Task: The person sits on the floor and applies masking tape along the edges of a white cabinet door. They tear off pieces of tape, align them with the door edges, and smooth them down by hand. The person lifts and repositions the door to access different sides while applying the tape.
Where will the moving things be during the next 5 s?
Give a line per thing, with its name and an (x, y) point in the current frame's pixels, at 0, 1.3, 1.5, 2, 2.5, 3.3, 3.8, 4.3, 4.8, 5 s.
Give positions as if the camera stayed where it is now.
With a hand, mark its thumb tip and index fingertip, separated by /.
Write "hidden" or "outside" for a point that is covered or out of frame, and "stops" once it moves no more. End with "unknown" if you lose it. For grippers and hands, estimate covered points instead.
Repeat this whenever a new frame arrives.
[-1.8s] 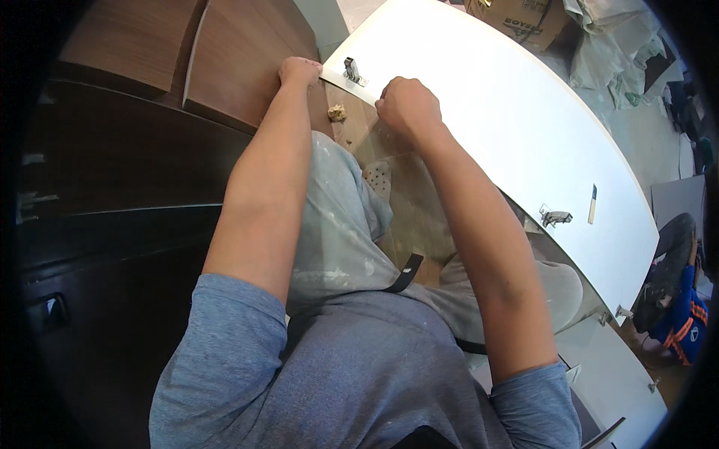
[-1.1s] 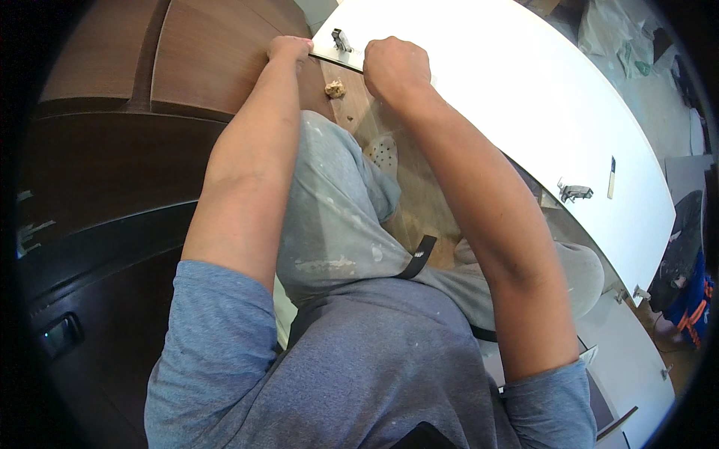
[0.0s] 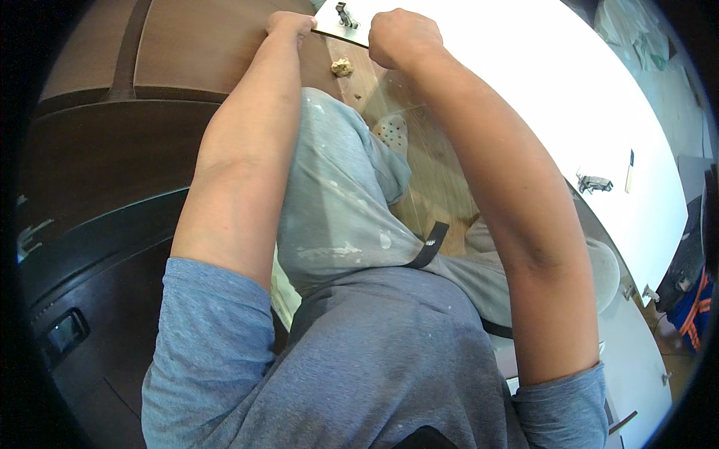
roll of masking tape: hidden hidden hidden hidden hidden hidden hidden hidden (406, 58) (398, 43)
left hand: (316, 22)/(307, 23) (315, 23)/(309, 22) (316, 22)/(313, 21) (297, 9)/(297, 8) (304, 13)/(295, 22) (335, 28)/(338, 35) (361, 37)/(357, 40) (363, 38)/(366, 44) (304, 23)/(312, 26) (305, 22)/(312, 27)
right hand: (390, 43)/(389, 42) (391, 42)/(391, 40) (391, 42)/(392, 41) (389, 43)/(388, 41) (390, 43)/(391, 44) (386, 48)/(394, 47) (388, 47)/(395, 44) (385, 49)/(395, 44) (378, 38)/(389, 43) (370, 23)/(378, 28)

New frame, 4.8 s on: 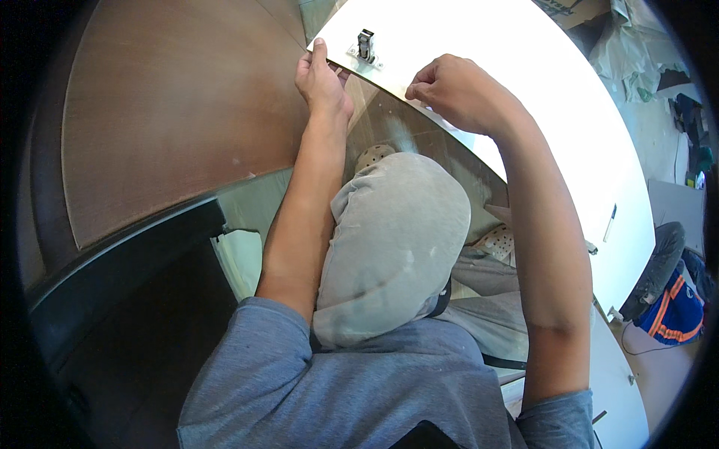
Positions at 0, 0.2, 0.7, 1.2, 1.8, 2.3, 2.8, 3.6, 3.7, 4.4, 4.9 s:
roll of masking tape: (440, 116) (443, 105) (432, 107) (412, 90) (432, 93) (439, 93) (436, 92) (465, 130) (464, 130) stops
left hand: (316, 40)/(323, 44) (318, 39)/(322, 44) (324, 43)/(332, 25) (338, 39)/(346, 39) (353, 37)/(352, 36) (340, 37)/(342, 32) (335, 36)/(336, 32) (329, 35)/(330, 29) (329, 35)/(329, 29) (323, 35)/(325, 29) (322, 35)/(324, 29)
right hand: (416, 88)/(421, 91) (418, 75)/(419, 77) (420, 81)/(419, 85) (423, 105)/(419, 98) (431, 103)/(430, 95) (445, 108)/(439, 103) (434, 95)/(435, 89) (436, 109)/(453, 112) (435, 109)/(453, 111) (430, 100)/(445, 98) (431, 96)/(444, 95)

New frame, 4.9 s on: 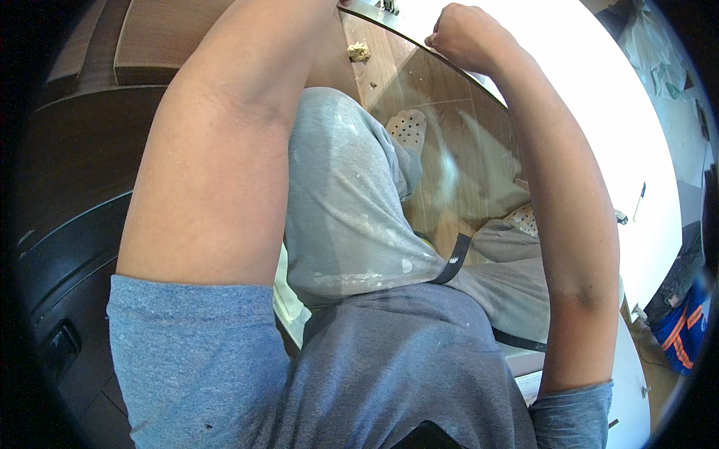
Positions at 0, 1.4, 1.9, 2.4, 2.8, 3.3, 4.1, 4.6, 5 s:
roll of masking tape: (479, 76) (474, 68) (471, 68) (471, 67) (467, 69) (463, 70) (472, 70) (476, 80) (479, 82)
left hand: outside outside outside (343, 1)/outside (340, 2)/outside (338, 3)/outside outside/(350, 2) (368, 6)/(374, 11) (381, 14)/(383, 18)
right hand: (441, 41)/(456, 43) (452, 35)/(459, 39) (451, 29)/(458, 31) (452, 31)/(457, 32) (447, 29)/(453, 33) (442, 32)/(446, 34) (451, 33)/(454, 30) stops

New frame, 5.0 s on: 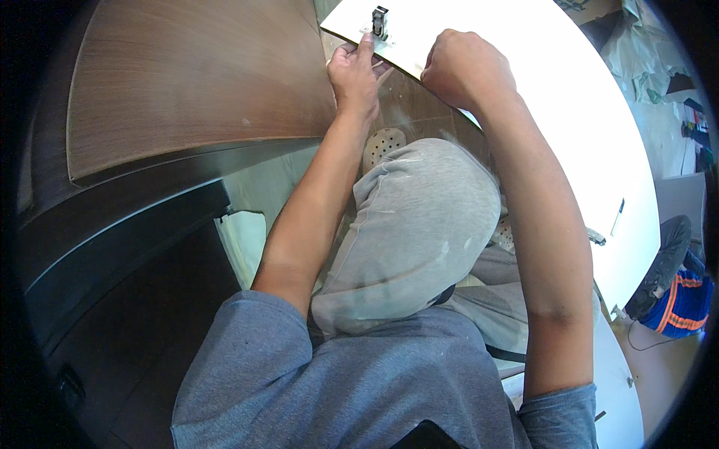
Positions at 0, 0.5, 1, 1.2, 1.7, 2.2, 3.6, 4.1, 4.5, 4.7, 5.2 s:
roll of masking tape: (467, 114) (469, 115) (467, 116) (468, 116) (472, 109) (455, 78) (451, 87) (446, 84) stops
left hand: (367, 36)/(368, 39) (401, 57)/(388, 51) (375, 39)/(389, 44) (374, 39)/(389, 45) (333, 26)/(352, 25) (337, 26)/(354, 30) (341, 26)/(354, 31) (344, 25)/(357, 33) (340, 27)/(351, 34) (340, 28)/(351, 34) (346, 25)/(359, 28)
right hand: (440, 67)/(445, 65) (438, 65)/(443, 66) (438, 68)/(442, 69) (439, 70)/(444, 69) (433, 70)/(443, 71) (438, 71)/(441, 73) (440, 79)/(446, 88) (442, 74)/(452, 82) stops

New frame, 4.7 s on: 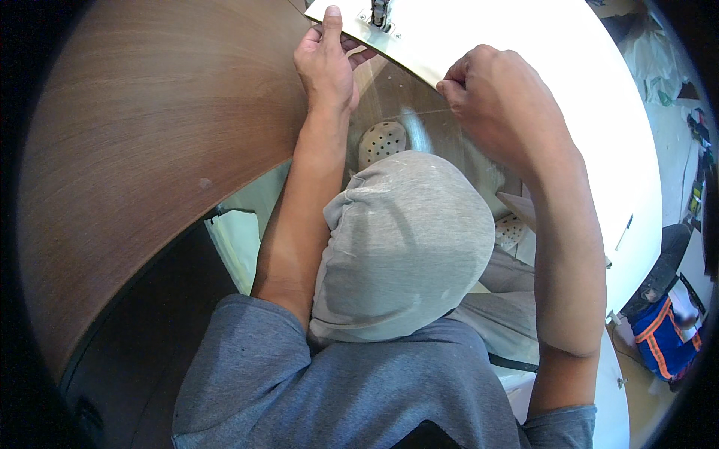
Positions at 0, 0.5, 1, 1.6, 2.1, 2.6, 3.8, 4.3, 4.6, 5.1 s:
roll of masking tape: (461, 86) (460, 86) hidden hidden hidden hidden (512, 130) (570, 212) (553, 191) (538, 178)
left hand: (330, 14)/(343, 19) (338, 11)/(353, 13) (346, 25)/(368, 31) (425, 66)/(416, 54) (372, 35)/(372, 35) (357, 22)/(367, 29) (436, 62)/(426, 51) (432, 63)/(419, 54) (425, 59)/(406, 50) (422, 61)/(409, 50)
right hand: (459, 77)/(467, 85) (466, 82)/(472, 91) (457, 79)/(466, 87) (454, 78)/(464, 84) (462, 87)/(465, 89) (456, 81)/(463, 87) (527, 133)/(510, 104) (562, 204)/(560, 199) (556, 188)/(555, 188) (551, 178)/(557, 181)

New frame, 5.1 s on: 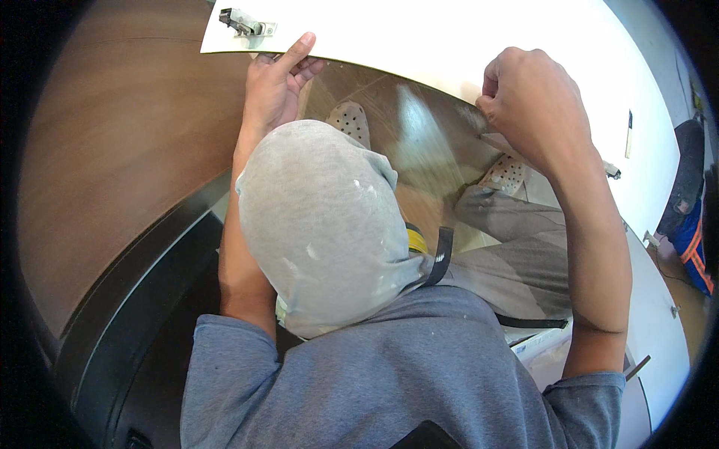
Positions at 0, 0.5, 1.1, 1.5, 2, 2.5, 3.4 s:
roll of masking tape: (483, 95) (483, 94) (481, 91) (481, 91) (478, 89) (547, 107) (560, 122)
left hand: (309, 39)/(305, 34) (307, 40)/(305, 35) (310, 37)/(308, 31) (315, 39)/(311, 33) (322, 37)/(334, 41) (302, 33)/(315, 35) (311, 36)/(316, 36)
right hand: (497, 90)/(508, 91) (499, 89)/(504, 87) (491, 91)/(503, 87) (498, 90)/(505, 89) (498, 86)/(504, 83) (520, 103)/(530, 95) (531, 112)/(533, 110)

